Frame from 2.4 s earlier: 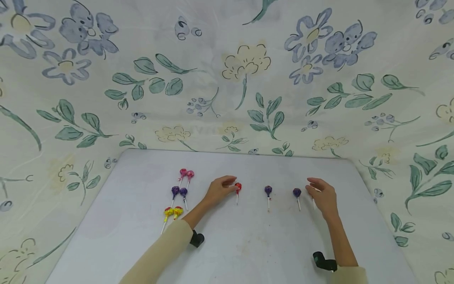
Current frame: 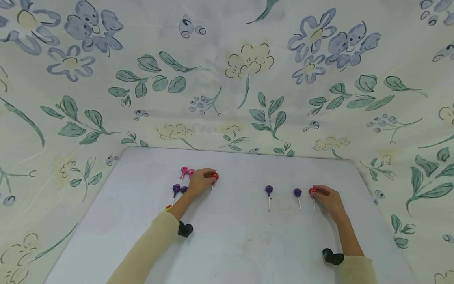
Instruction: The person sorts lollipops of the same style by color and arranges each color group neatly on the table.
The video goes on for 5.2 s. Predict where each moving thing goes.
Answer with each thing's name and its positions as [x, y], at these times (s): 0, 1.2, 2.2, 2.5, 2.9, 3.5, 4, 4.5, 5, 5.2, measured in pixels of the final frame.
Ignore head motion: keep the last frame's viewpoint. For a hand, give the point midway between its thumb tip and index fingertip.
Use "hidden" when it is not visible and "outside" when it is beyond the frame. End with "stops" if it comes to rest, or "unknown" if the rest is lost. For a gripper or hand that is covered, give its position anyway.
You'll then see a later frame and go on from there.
red lollipop: [312, 193] [312, 193] [285, 178] [269, 171] [252, 165] [232, 166] [222, 171] [217, 175] stops
right hand: [300, 189] [300, 189] [274, 174] [258, 168] [242, 162] [222, 162] [212, 168] [206, 172] stops

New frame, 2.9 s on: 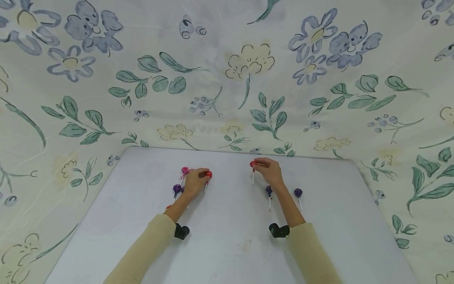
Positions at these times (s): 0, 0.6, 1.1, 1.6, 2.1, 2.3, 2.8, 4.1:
red lollipop: [253, 166] [233, 166] [222, 172] [217, 175] stops
right hand: [242, 163] [222, 163] [212, 168] [207, 173] stops

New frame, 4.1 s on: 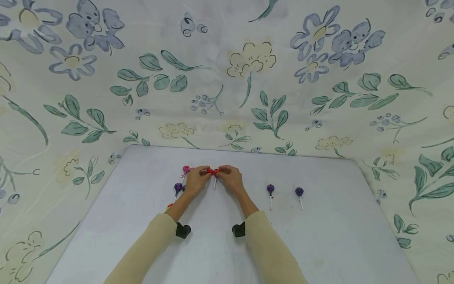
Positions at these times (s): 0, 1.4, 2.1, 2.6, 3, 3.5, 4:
left hand: [199, 169] [223, 168] [240, 178] [247, 181] [253, 182] [261, 184] [261, 185]
right hand: [207, 170] [245, 166] [272, 176] [283, 182] [285, 187] stops

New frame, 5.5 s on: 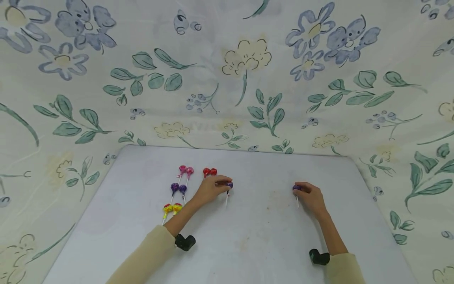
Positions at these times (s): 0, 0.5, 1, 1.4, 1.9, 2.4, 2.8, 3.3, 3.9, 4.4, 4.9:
purple lollipop: [230, 186] [205, 188] [199, 189] stops
purple lollipop: [296, 189] [296, 189] [295, 189] [296, 189] [295, 189] [287, 188] [272, 182] [247, 182] [225, 186] [212, 189] [210, 190]
left hand: [219, 183] [196, 185] [189, 186] stops
right hand: [282, 186] [282, 187] [282, 186] [282, 186] [282, 186] [275, 184] [260, 179] [236, 179] [214, 183] [201, 187] [198, 187]

